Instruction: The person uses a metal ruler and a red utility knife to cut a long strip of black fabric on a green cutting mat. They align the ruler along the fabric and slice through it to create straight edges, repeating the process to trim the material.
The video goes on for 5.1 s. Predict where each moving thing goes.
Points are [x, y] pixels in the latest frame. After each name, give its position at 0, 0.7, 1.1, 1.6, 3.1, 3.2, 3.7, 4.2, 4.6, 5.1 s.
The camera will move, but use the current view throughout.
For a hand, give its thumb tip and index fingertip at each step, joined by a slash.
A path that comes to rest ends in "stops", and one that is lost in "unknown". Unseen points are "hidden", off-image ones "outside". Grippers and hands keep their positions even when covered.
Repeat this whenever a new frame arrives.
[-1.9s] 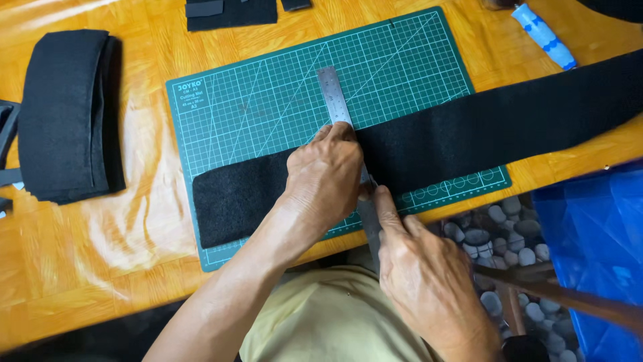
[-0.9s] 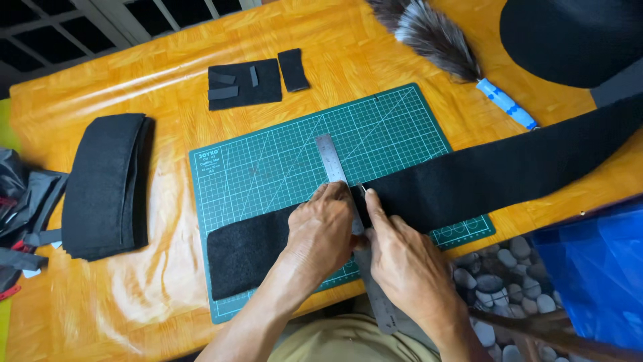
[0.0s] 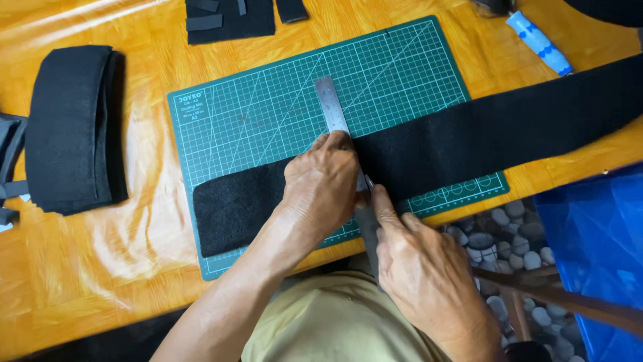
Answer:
red utility knife: [373, 186] [394, 208] [366, 143] [359, 150] [362, 141] [360, 144] [370, 189] [383, 225] [413, 183] [363, 145]
left hand: [367, 201]/[348, 169] [366, 202]/[355, 165] [359, 200]/[348, 161] [351, 197]/[348, 166] [355, 200]/[350, 158] [352, 199]/[351, 156] [364, 203]/[346, 169] [366, 206]/[354, 176] [365, 205]/[352, 158] [357, 202]/[349, 158]
right hand: [382, 235]/[377, 183] [401, 269]/[397, 208] [371, 191]/[370, 141] [369, 196]/[365, 146] [364, 193]/[368, 139] [366, 193]/[366, 141] [376, 239]/[375, 189] [389, 284]/[386, 224] [406, 218]/[413, 173] [360, 194]/[367, 143]

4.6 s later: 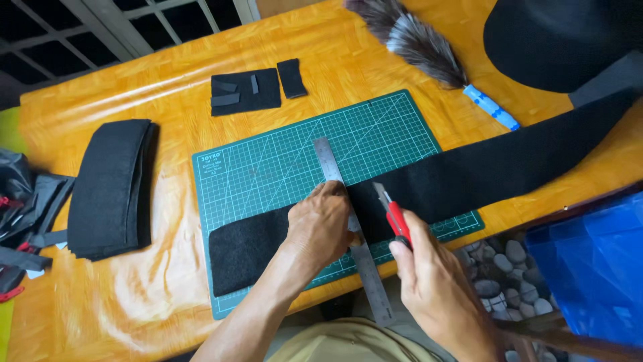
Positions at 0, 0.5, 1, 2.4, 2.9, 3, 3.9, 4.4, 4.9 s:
red utility knife: [396, 218] [355, 190] [355, 206] [351, 191] [366, 237] [373, 252] [353, 199] [387, 271] [354, 190]
left hand: [360, 242]/[347, 202] [353, 240]/[344, 202] [348, 236]/[344, 209] [352, 237]/[343, 201] [359, 240]/[347, 209] [360, 240]/[345, 203] [349, 237]/[344, 209] [359, 242]/[345, 206] [355, 242]/[341, 191]
right hand: [393, 248]/[396, 211] [354, 231]/[358, 188] [376, 250]/[360, 205] [366, 236]/[357, 188] [385, 286]/[368, 235] [390, 306]/[378, 252] [367, 240]/[358, 197] [402, 319]/[393, 270] [352, 231]/[358, 188]

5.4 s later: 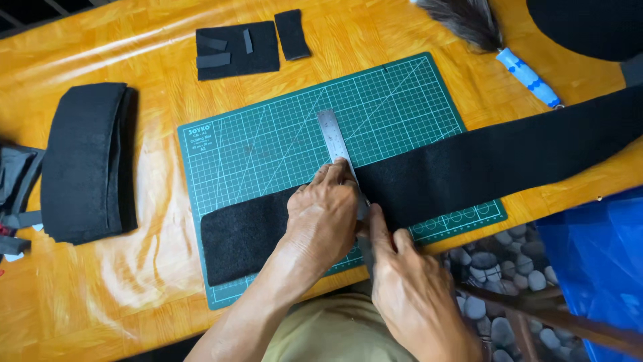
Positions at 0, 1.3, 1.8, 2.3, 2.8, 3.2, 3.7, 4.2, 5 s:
red utility knife: [370, 206] [416, 185] [361, 175] [377, 221] [397, 253] [382, 230] [387, 227] [378, 220] [395, 240]
left hand: [360, 229]/[350, 172] [363, 232]/[349, 193] [355, 231]/[348, 165] [366, 231]/[352, 184] [362, 232]/[353, 193] [366, 232]/[351, 178] [363, 231]/[352, 190] [363, 232]/[347, 168] [365, 230]/[352, 191]
right hand: [383, 255]/[373, 208] [404, 217]/[424, 162] [369, 227]/[367, 173] [392, 277]/[381, 219] [409, 317]/[401, 251] [383, 283]/[384, 224] [388, 280]/[389, 222] [382, 274]/[382, 218] [396, 295]/[397, 236]

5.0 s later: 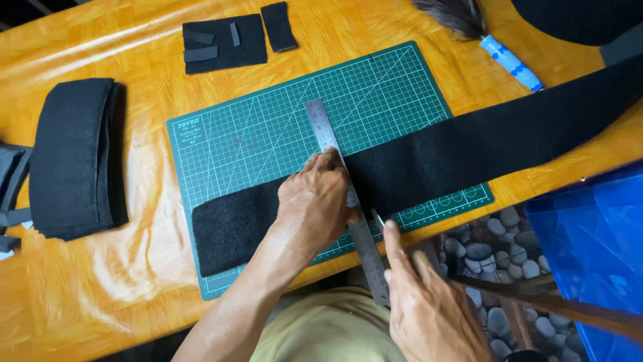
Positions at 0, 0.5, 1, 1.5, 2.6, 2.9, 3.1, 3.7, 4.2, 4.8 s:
red utility knife: [383, 223] [364, 202] [378, 234] [366, 164] [349, 158] [349, 167] [361, 200] [348, 159] [363, 199] [347, 163]
left hand: [355, 217]/[341, 179] [358, 216]/[338, 165] [356, 217]/[341, 178] [354, 218]/[337, 167] [346, 218]/[337, 161] [347, 217]/[336, 161] [356, 217]/[336, 164] [345, 217]/[335, 154] [354, 219]/[338, 164] [344, 216]/[336, 155]
right hand: [386, 277]/[385, 219] [371, 252]/[368, 200] [386, 286]/[382, 230] [367, 210]/[370, 158] [356, 207]/[355, 155] [364, 215]/[356, 167] [374, 252]/[365, 201] [361, 209]/[355, 156] [370, 247]/[366, 196] [354, 210]/[353, 161]

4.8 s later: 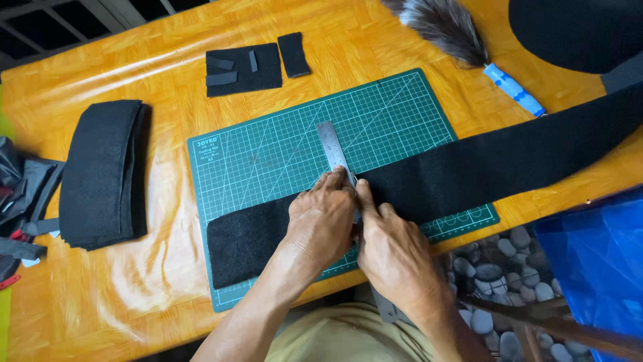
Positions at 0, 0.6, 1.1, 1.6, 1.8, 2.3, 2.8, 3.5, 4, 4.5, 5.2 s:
red utility knife: [357, 182] [383, 253] [393, 241] [372, 219] [372, 221] [386, 180] [366, 182] [367, 219] [386, 257] [390, 241] [372, 225]
left hand: [352, 233]/[345, 174] [365, 235]/[353, 197] [368, 237]/[350, 202] [365, 236]/[348, 194] [364, 234]/[348, 193] [364, 237]/[350, 182] [355, 235]/[347, 182] [363, 234]/[343, 178] [367, 238]/[347, 202] [364, 238]/[351, 197] [365, 235]/[346, 195]
right hand: [362, 227]/[362, 180] [391, 313]/[388, 252] [398, 296]/[396, 236] [378, 266]/[375, 218] [376, 268]/[375, 218] [383, 226]/[388, 176] [373, 230]/[370, 181] [384, 267]/[370, 220] [396, 315]/[389, 254] [408, 298]/[394, 240] [376, 273]/[375, 222]

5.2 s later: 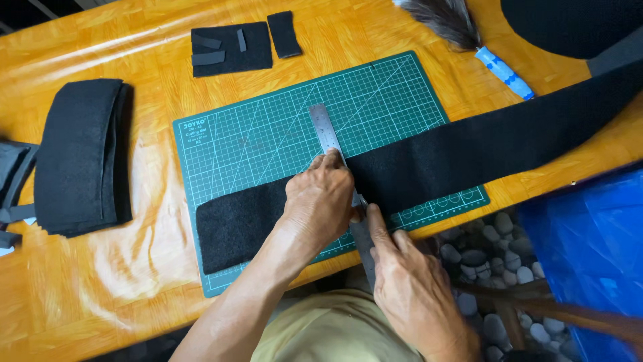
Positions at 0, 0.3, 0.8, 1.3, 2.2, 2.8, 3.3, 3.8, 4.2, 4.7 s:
red utility knife: [367, 205] [374, 232] [369, 210] [376, 234] [370, 203] [367, 206] [363, 201] [377, 236] [387, 223] [381, 208]
left hand: [359, 217]/[340, 178] [357, 218]/[342, 193] [361, 221]/[341, 188] [357, 217]/[343, 187] [362, 218]/[344, 176] stops
right hand: [371, 253]/[370, 203] [386, 290]/[378, 231] [375, 258]/[373, 209] [385, 289]/[377, 232] [374, 249]/[374, 202] [372, 256]/[372, 205] [373, 247]/[366, 201] [385, 293]/[379, 233] [400, 275]/[388, 221] [385, 260]/[383, 206]

